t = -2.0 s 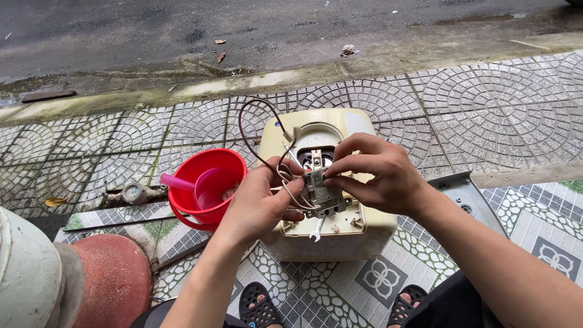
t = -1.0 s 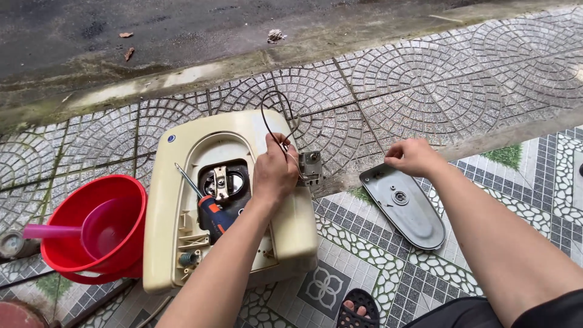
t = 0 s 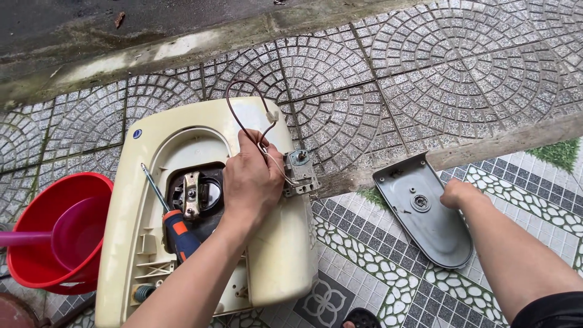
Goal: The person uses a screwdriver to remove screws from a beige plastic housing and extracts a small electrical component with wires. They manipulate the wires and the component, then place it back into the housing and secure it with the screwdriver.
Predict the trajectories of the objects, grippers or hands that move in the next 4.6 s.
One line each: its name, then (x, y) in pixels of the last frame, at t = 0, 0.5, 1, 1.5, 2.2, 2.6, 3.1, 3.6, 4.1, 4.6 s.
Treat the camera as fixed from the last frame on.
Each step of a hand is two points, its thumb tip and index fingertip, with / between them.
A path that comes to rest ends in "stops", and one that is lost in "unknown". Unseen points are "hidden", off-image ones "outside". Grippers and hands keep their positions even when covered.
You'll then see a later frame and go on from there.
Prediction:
grey plastic cover: (424, 210) (421, 210) (390, 211) (380, 226) stops
right hand: (440, 199)/(455, 187) (441, 203)/(445, 198) (418, 200)/(413, 197) (381, 203)/(375, 193) (382, 209)/(375, 206) (380, 187)/(374, 184) (377, 195)/(372, 191) (384, 184)/(375, 184) (391, 183)/(375, 188) (380, 211)/(383, 207)

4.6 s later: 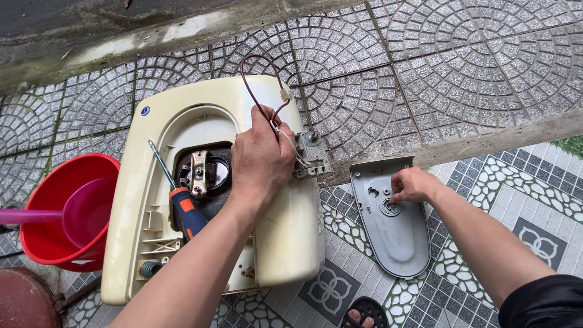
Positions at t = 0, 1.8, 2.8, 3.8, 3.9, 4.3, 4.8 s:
grey thermostat with wires: (311, 154) (209, 247) (182, 209) (227, 192) (227, 194) (232, 199) (203, 282)
right hand: (392, 201)/(394, 197) (188, 291)/(197, 221) (157, 252)/(169, 180) (200, 244)/(215, 171) (199, 246)/(215, 172) (204, 252)/(225, 181) outside/(186, 243)

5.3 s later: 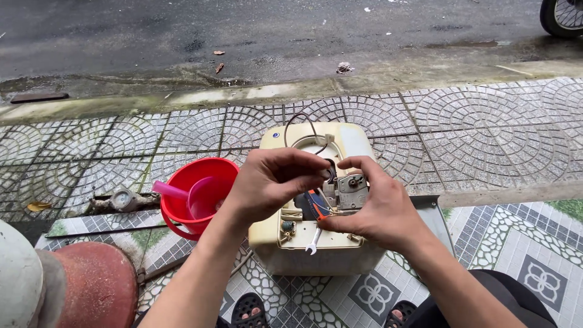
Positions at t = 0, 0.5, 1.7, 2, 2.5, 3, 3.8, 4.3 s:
grey thermostat with wires: (352, 191) (340, 188) (340, 183) (342, 174) (340, 179) (343, 190) (340, 186) (338, 191)
small round knob: (328, 172) (326, 189) hidden hidden hidden hidden (325, 193) (328, 178)
left hand: (324, 182)/(327, 163) (329, 196)/(335, 184) (329, 184)/(327, 176) (331, 174)/(327, 168) (327, 178)/(329, 177) (322, 184)/(327, 197) (323, 195)/(332, 185) (323, 186)/(325, 174)
right hand: (325, 225)/(339, 168) (317, 218)/(330, 171) (341, 205)/(327, 164) (341, 192)/(340, 150) (342, 202)/(331, 161) (328, 204)/(319, 184) (329, 199)/(317, 176) (329, 202)/(319, 178)

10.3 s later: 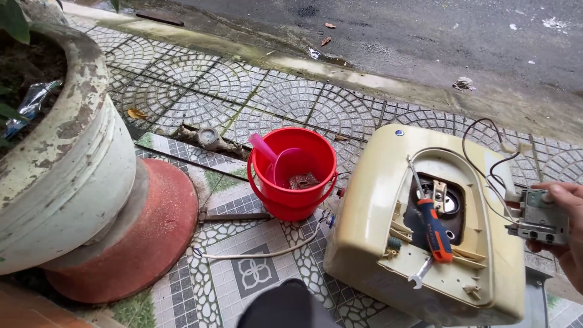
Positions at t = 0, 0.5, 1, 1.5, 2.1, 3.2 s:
grey thermostat with wires: (543, 217) (519, 205) (497, 195) (500, 202) (496, 202) (495, 196)

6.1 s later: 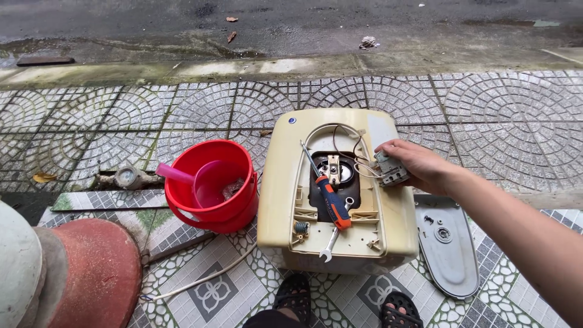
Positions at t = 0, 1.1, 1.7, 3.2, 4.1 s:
grey thermostat with wires: (391, 168) (373, 159) (371, 159) (365, 149) (306, 139)
blue and orange screwdriver: (329, 194) (329, 194) (329, 194) (329, 194) (341, 156)
right hand: (383, 143)/(376, 148) (384, 146)/(366, 140) (385, 145)/(364, 138) (357, 158)/(357, 134) (344, 180)/(340, 146)

